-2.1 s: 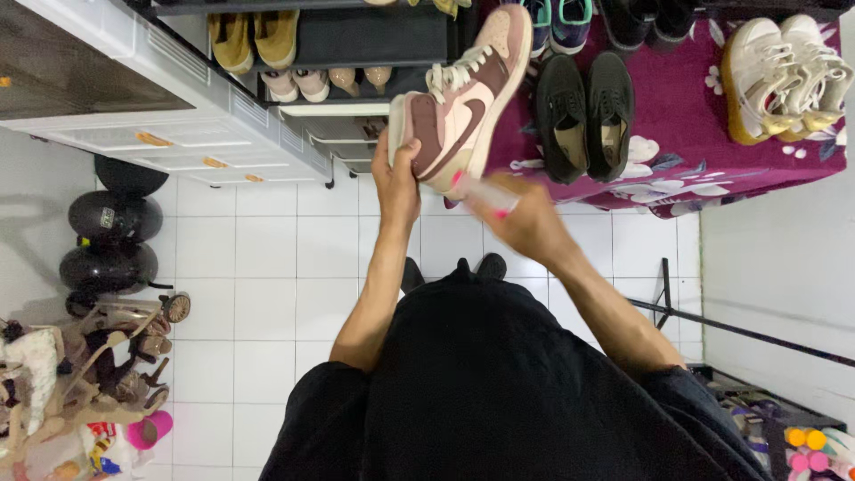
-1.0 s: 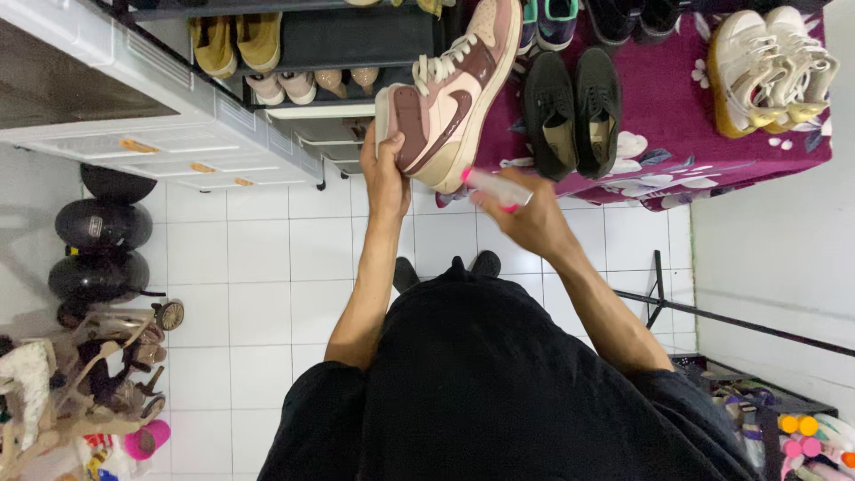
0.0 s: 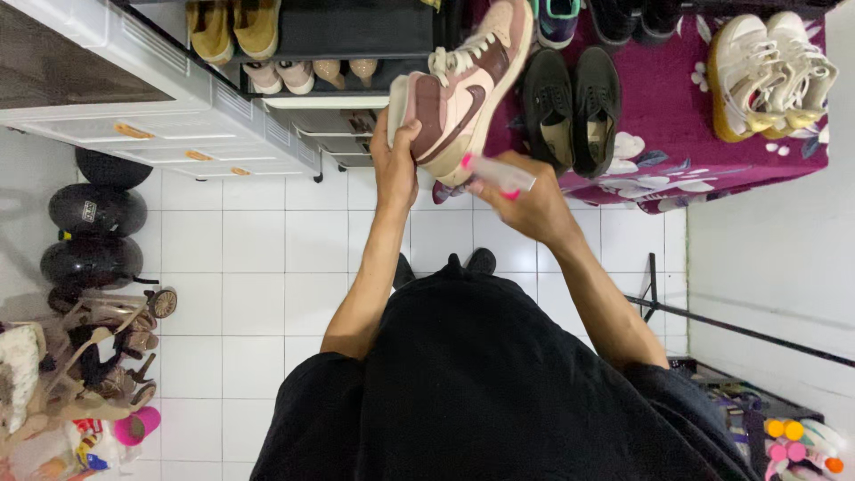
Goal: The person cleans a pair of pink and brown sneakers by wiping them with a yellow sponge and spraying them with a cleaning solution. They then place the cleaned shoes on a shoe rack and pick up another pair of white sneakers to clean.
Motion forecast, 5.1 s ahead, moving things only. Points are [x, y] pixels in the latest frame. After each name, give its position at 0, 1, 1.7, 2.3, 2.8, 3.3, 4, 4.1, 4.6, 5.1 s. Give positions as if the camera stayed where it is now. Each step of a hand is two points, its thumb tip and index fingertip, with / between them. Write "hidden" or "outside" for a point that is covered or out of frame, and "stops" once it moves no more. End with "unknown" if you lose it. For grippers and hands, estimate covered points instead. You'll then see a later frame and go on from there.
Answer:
pink and brown high-top sneaker: [462, 94] [444, 114] [424, 84] [378, 65] [351, 64] [355, 42] [393, 71] [393, 77] [405, 123] [401, 118]
clear spray bottle with pink nozzle: [497, 178] [523, 96] [513, 95] stops
yellow sponge cloth: outside outside outside outside outside [354, 94] [392, 103] [385, 129] [488, 35] [507, 47]
left hand: [413, 126]/[410, 99] [414, 150]/[403, 130] [394, 154]/[392, 133] [362, 154]/[352, 78] [302, 134]/[327, 99] [316, 126]/[341, 83] [381, 170]/[352, 125] [374, 155]/[354, 131] [344, 142]/[352, 119] [339, 138]/[342, 117]
right hand: [476, 187]/[480, 167] [515, 91]/[540, 64] [448, 164]/[461, 100] [388, 152]/[421, 80] outside [395, 136]/[360, 105] [423, 147]/[400, 105] [423, 171]/[393, 133] [501, 90]/[499, 39] [502, 105]/[491, 66]

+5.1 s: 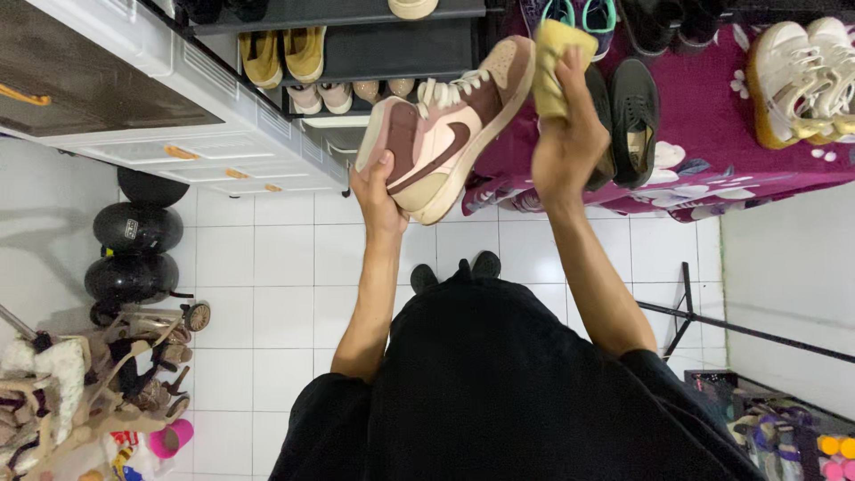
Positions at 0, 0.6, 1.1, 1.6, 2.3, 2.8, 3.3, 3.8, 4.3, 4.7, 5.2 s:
pink and brown high-top sneaker: [444, 134] [444, 132] [451, 123] [468, 121] [455, 121] [457, 112] [449, 124] [447, 129] [444, 153] [454, 117] [462, 130]
yellow sponge cloth: [561, 64] [534, 77] [481, 132] [441, 158] [498, 117] [465, 119] [547, 85] [454, 199] [514, 113] [477, 140] [473, 117]
left hand: [385, 155]/[385, 135] [389, 149]/[374, 114] [395, 143]/[384, 116] [404, 146]/[394, 121] [406, 140]/[394, 115] [413, 137]/[404, 112] [391, 145]/[381, 123] [379, 153]/[369, 131] [382, 164]/[375, 140] [408, 149]/[398, 128] [419, 143]/[405, 115]
right hand: [548, 119]/[539, 82] [542, 112]/[526, 96] [507, 164]/[480, 158] [476, 179]/[451, 167] [518, 151]/[497, 137] [492, 166]/[476, 124] [550, 128]/[553, 83] [497, 216]/[466, 194] [534, 147]/[529, 126] [487, 175]/[472, 149] [489, 165]/[466, 131]

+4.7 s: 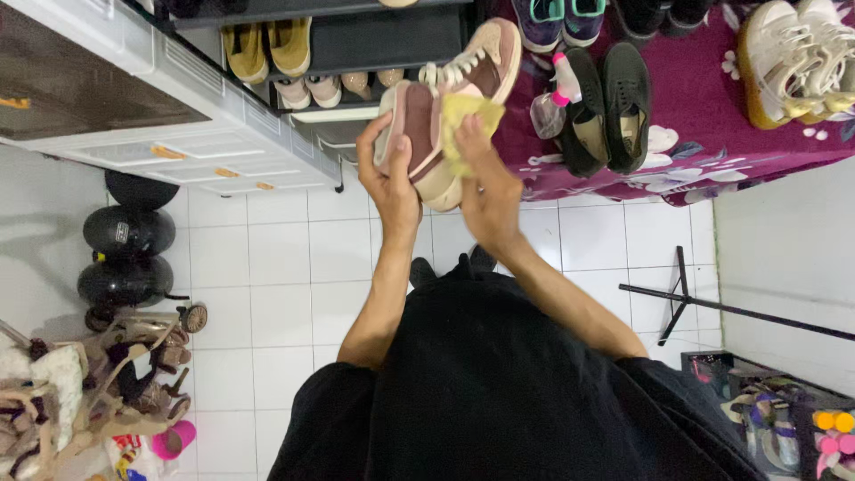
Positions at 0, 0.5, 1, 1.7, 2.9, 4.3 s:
pink and brown high-top sneaker: [445, 107] [454, 119] [446, 129] [436, 136] [444, 117] [465, 109]
yellow sponge cloth: [469, 130] [465, 106] [552, 67] [535, 72] [467, 154] [516, 81]
left hand: [399, 141]/[389, 120] [410, 135]/[395, 106] [390, 138]/[387, 117] [362, 145]/[357, 121] [392, 131]/[388, 110] [424, 170]/[410, 121]
right hand: [481, 165]/[464, 139] [482, 155]/[458, 121] [545, 113]/[544, 74] [544, 111]/[533, 75] [493, 176]/[465, 152] [507, 109]/[519, 78]

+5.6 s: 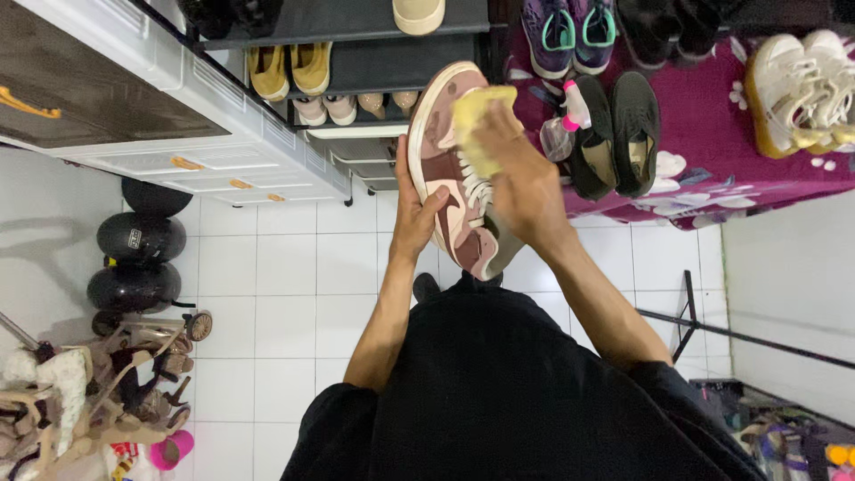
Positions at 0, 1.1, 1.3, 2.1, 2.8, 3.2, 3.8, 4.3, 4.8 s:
pink and brown high-top sneaker: [454, 174] [465, 198] [470, 187] [461, 173] [466, 167] [466, 161] [474, 186] [478, 197] [466, 168]
yellow sponge cloth: [481, 123] [455, 119] [478, 93] [471, 162] [484, 64] [501, 87] [477, 72] [509, 93] [507, 77]
left hand: [449, 190]/[408, 139] [451, 187]/[412, 136] [452, 191]/[412, 139] [433, 170]/[403, 125] [438, 173]/[417, 126] [432, 171]/[418, 130] [437, 190]/[426, 147] [435, 188]/[426, 151] [427, 166]/[412, 124]
right hand: [505, 168]/[476, 129] [490, 145]/[442, 126] [513, 128]/[486, 80] [505, 163]/[482, 129] [506, 110]/[486, 54] [505, 117]/[482, 73] [505, 110]/[476, 60] [530, 108]/[512, 65] [521, 111]/[505, 62]

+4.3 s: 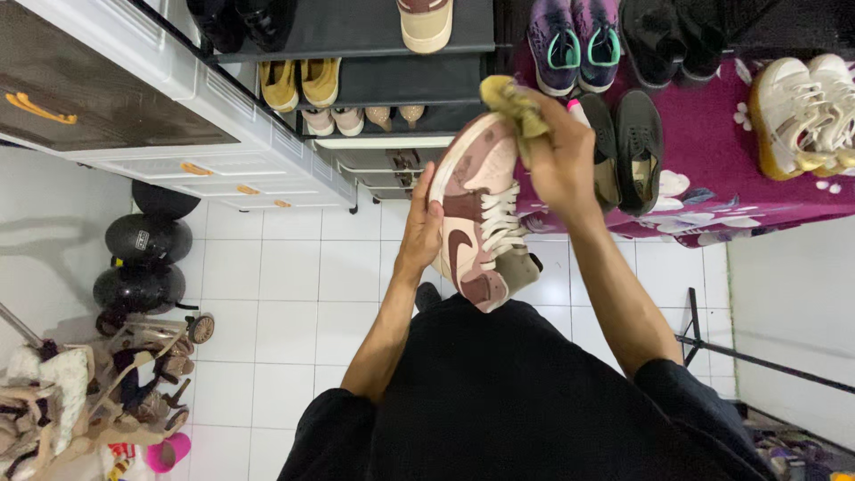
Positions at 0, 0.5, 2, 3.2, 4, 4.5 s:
pink and brown high-top sneaker: [481, 211] [469, 183] [404, 141] [437, 148] [479, 187] [489, 205]
yellow sponge cloth: [513, 111] [511, 96] [455, 210] [507, 180] [492, 105] [520, 86]
left hand: [438, 200]/[430, 164] [430, 180]/[417, 138] [380, 152]/[350, 120] [411, 149]/[391, 113] [444, 174]/[437, 138] [459, 188]/[457, 151]
right hand: [533, 126]/[516, 84] [524, 129]/[510, 82] [479, 224]/[450, 194] [509, 202]/[493, 181] [522, 135]/[489, 87] [535, 111]/[507, 77]

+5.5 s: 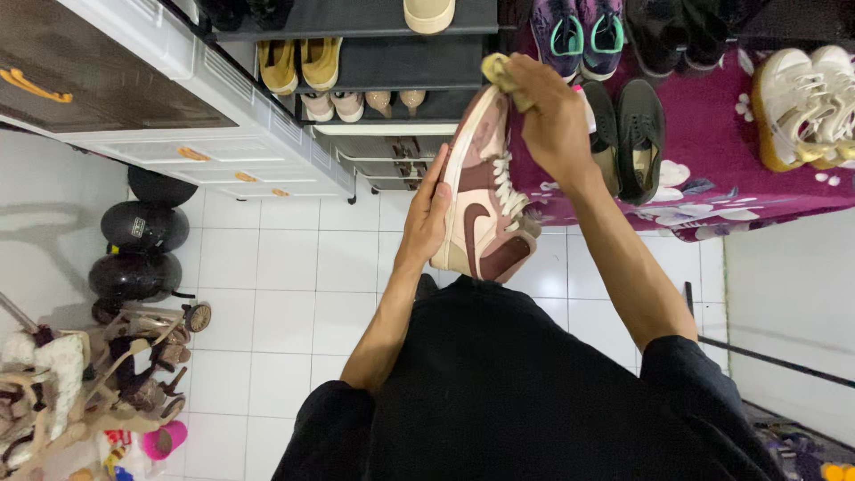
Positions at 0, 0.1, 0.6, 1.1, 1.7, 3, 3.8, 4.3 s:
pink and brown high-top sneaker: [481, 194] [482, 186] [484, 183] [417, 124] [404, 118] [435, 122] [445, 129] [465, 129]
yellow sponge cloth: [502, 76] [490, 82] [483, 86] [466, 198] [463, 150] [470, 179] [484, 145] [462, 153]
left hand: [448, 184]/[446, 148] [447, 184]/[444, 150] [447, 172]/[444, 136] [383, 122]/[361, 87] [361, 131]/[330, 106] [402, 120]/[383, 85] [415, 118]/[398, 82] [415, 115]/[413, 83]
right hand: [519, 101]/[495, 66] [512, 122]/[482, 92] [514, 128]/[491, 79] [487, 211]/[456, 189] [470, 185]/[448, 154] [485, 209]/[462, 188] [497, 187]/[475, 157] [499, 164]/[534, 115]

